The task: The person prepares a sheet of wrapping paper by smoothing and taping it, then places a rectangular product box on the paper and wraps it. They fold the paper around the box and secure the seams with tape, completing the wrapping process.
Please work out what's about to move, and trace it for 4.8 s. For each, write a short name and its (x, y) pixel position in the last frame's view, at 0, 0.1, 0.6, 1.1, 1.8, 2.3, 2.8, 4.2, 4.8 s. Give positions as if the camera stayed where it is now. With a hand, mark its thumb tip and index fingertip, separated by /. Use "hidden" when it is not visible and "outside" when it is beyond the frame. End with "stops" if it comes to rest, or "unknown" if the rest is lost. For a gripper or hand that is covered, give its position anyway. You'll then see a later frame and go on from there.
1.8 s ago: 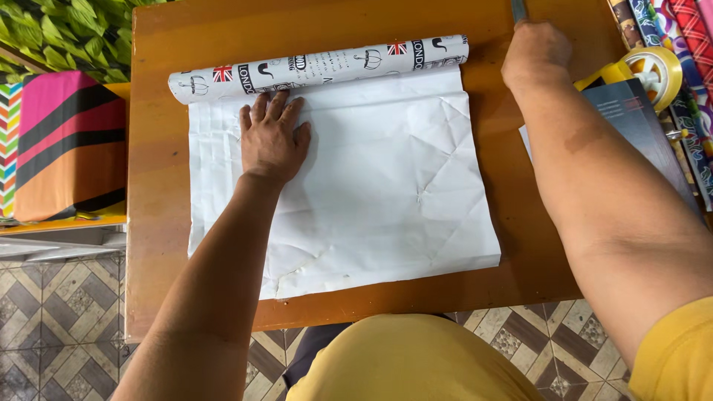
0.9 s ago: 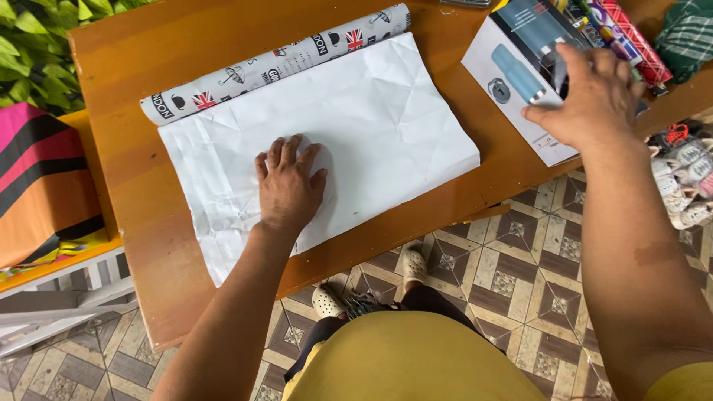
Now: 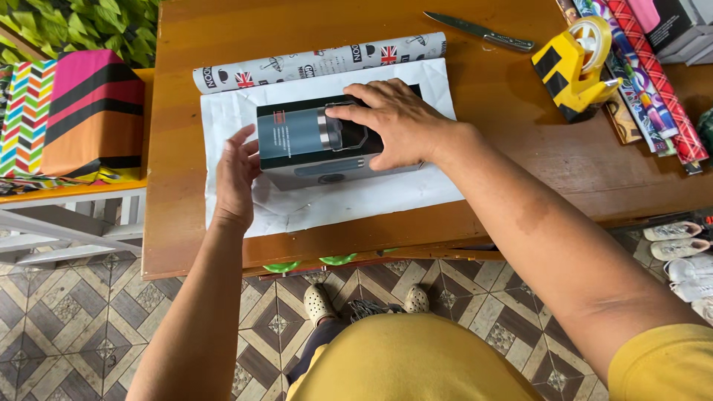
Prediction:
black and grey tumbler product box: (340, 136) (335, 133) (333, 132) (336, 124) (337, 118) (335, 115) (333, 115) (327, 116) (328, 120)
left hand: (231, 141)/(252, 127) (252, 153)/(263, 130) (276, 170)/(258, 127) (286, 175)/(263, 132) (288, 171)/(261, 128) (292, 175)/(259, 134) (293, 174)/(261, 135) (269, 197)/(254, 181) (323, 214)/(326, 203)
right hand: (379, 163)/(329, 111) (375, 163)/(329, 109) (401, 163)/(413, 114) (408, 161)/(416, 115) (405, 155)/(415, 120) (403, 153)/(410, 126) (401, 153)/(406, 133) (431, 108)/(431, 83) (367, 138)/(358, 130)

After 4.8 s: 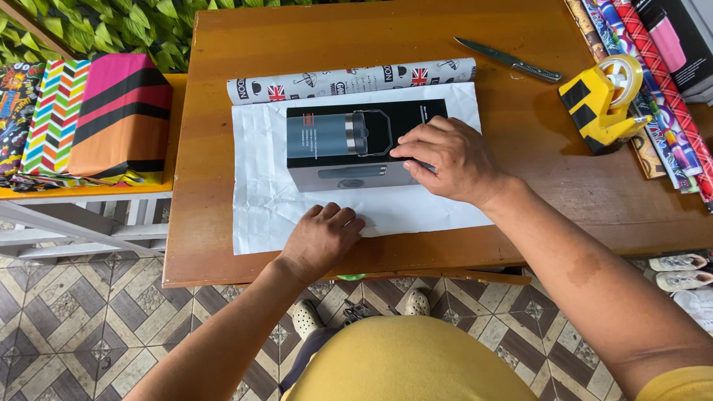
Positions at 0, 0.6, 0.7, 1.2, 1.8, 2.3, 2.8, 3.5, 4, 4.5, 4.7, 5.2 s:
London-print wrapping paper roll: (359, 156) (359, 142) (356, 141) (356, 137) (361, 144) (358, 146) (360, 151) (362, 159) (362, 157) stops
black and grey tumbler product box: (368, 145) (369, 140) (365, 138) (365, 137) (365, 132) (365, 132) (365, 132) (368, 128) (367, 124) (364, 125) stops
left hand: (352, 234)/(356, 224) (356, 192)/(356, 193) (355, 191)/(357, 190) (347, 181)/(342, 181) (336, 164)/(340, 161) (342, 161)/(341, 156) (344, 166)/(336, 161) (331, 166)/(324, 158) (332, 163)/(325, 154) (332, 161)/(324, 154) (339, 157)/(328, 151) (348, 161)/(339, 140)
right hand: (405, 164)/(397, 156) (414, 219)/(384, 164) (411, 207)/(395, 176) (415, 186)/(422, 183) (409, 168)/(415, 162) (408, 164)/(417, 161) (410, 171)/(417, 166) (410, 154)/(413, 149) (408, 148)/(421, 146) (409, 151)/(420, 145) stops

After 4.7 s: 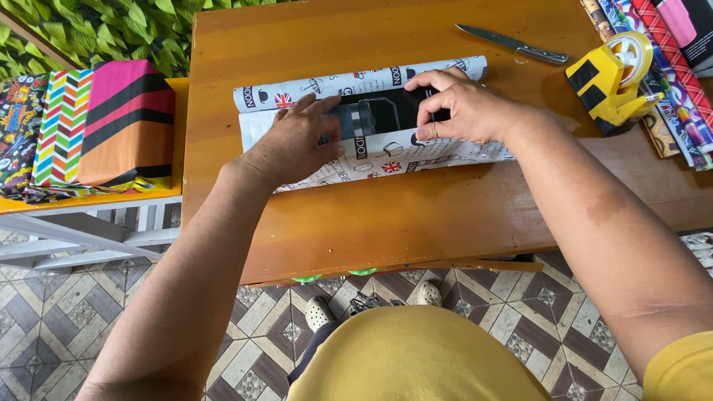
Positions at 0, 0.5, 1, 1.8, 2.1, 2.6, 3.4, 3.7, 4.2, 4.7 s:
left hand: (346, 153)/(334, 147) (355, 156)/(344, 134) (390, 153)/(374, 104) (390, 151)/(373, 99) (389, 153)/(372, 98) (387, 151)/(373, 101) (397, 154)/(379, 98) (390, 155)/(381, 108) (342, 172)/(335, 158) (344, 151)/(323, 144)
right hand: (419, 142)/(429, 135) (417, 141)/(424, 133) (411, 106)/(413, 105) (422, 148)/(433, 140) (416, 117)/(426, 116) (395, 89)/(388, 85) (430, 159)/(439, 135) (423, 152)/(441, 141) (421, 150)/(438, 138) (415, 132)/(432, 120)

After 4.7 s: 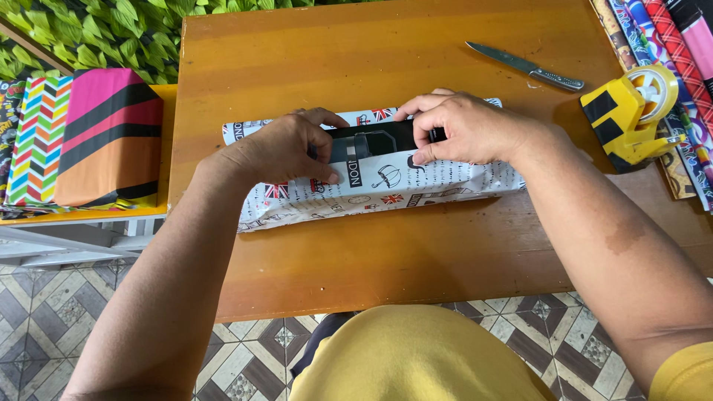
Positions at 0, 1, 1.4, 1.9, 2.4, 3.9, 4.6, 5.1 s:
London-print wrapping paper roll: (370, 176) (373, 183) (375, 182) (374, 182) (368, 185) (386, 190) (375, 200) (369, 209)
black and grey tumbler product box: (370, 145) (371, 150) (372, 148) (372, 149) (376, 148) (386, 158) (382, 164) (378, 168)
yellow tape dispenser: (631, 116) (631, 116) (631, 116) (631, 116) (631, 116) (663, 105) (657, 119) (642, 126)
left hand: (339, 182)/(316, 174) (337, 185)/(318, 175) (340, 184)/(321, 174) (344, 182)/(323, 169) (334, 144)/(369, 121) (440, 219)/(447, 178) (444, 225)/(449, 182) (430, 229)/(440, 186)
right hand: (415, 164)/(434, 152) (428, 163)/(447, 148) (440, 159)/(461, 153) (439, 160)/(458, 153) (437, 164)/(453, 151) (620, 135)/(631, 123) (675, 163)/outside (630, 144)/(659, 141)

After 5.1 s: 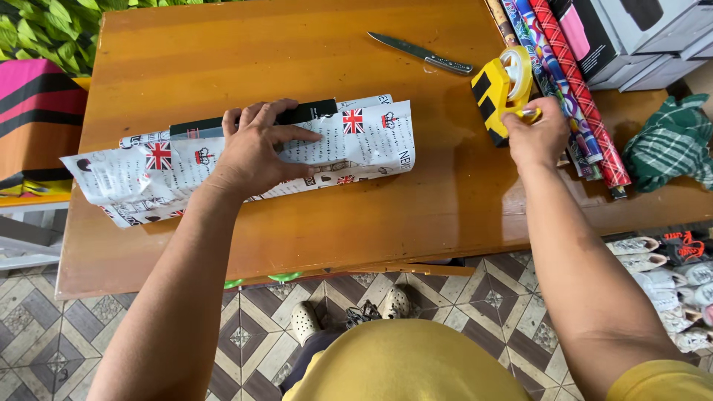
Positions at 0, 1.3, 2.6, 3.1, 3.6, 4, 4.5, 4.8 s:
black and grey tumbler product box: (254, 124) (252, 124) (246, 123) (224, 122) (241, 124) stops
yellow tape dispenser: (504, 96) (473, 107) (462, 101) stops
piece of clear tape: hidden hidden (408, 133) (295, 122) (303, 136) (308, 130) (334, 80) (337, 101)
left hand: (309, 180)/(314, 141) (312, 180)/(315, 143) (306, 141)/(319, 136) (304, 134)/(309, 125) (298, 143)/(299, 148) (304, 146)/(308, 146) (300, 141)/(303, 122) (307, 148)/(307, 139)
right hand: (505, 115)/(527, 111) (521, 120)/(518, 126) (419, 133)/(413, 134) (312, 138)/(291, 119) (322, 111)/(316, 73) (309, 144)/(317, 119) (338, 68)/(344, 70) (343, 98)/(346, 99)

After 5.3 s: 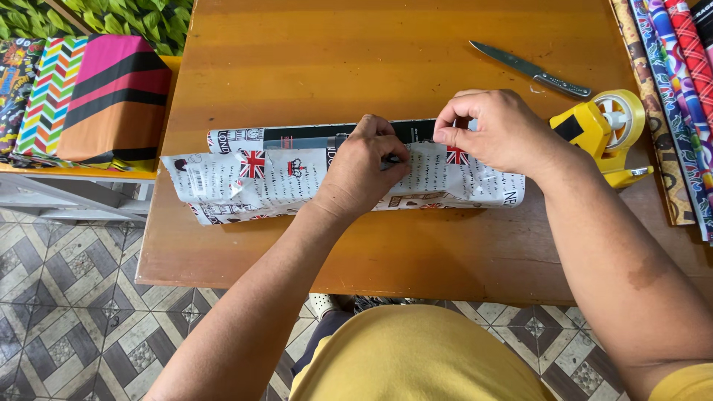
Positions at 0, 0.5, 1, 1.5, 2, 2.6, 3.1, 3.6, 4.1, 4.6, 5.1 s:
piece of clear tape: (428, 136) (422, 138) (438, 115) (428, 140) (426, 133) (424, 137) (422, 142) (423, 140) (423, 135) hidden hidden
left hand: (406, 171)/(404, 160) (407, 174)/(405, 161) (406, 173)/(417, 154) (417, 177)/(416, 149) (416, 176)/(421, 157) (418, 176)/(421, 158) (417, 175)/(420, 158) (415, 179)/(420, 160) (412, 177)/(419, 159) (301, 154)/(288, 123) (297, 153)/(285, 125)
right hand: (434, 137)/(441, 134) (431, 140)/(439, 135) (444, 105)/(451, 105) (436, 135)/(436, 136) (437, 126)/(436, 131) (430, 133)/(431, 137) (429, 144)/(431, 136) (429, 142)/(432, 125) (425, 124)/(431, 120) (406, 142)/(421, 119) (360, 153)/(358, 118)

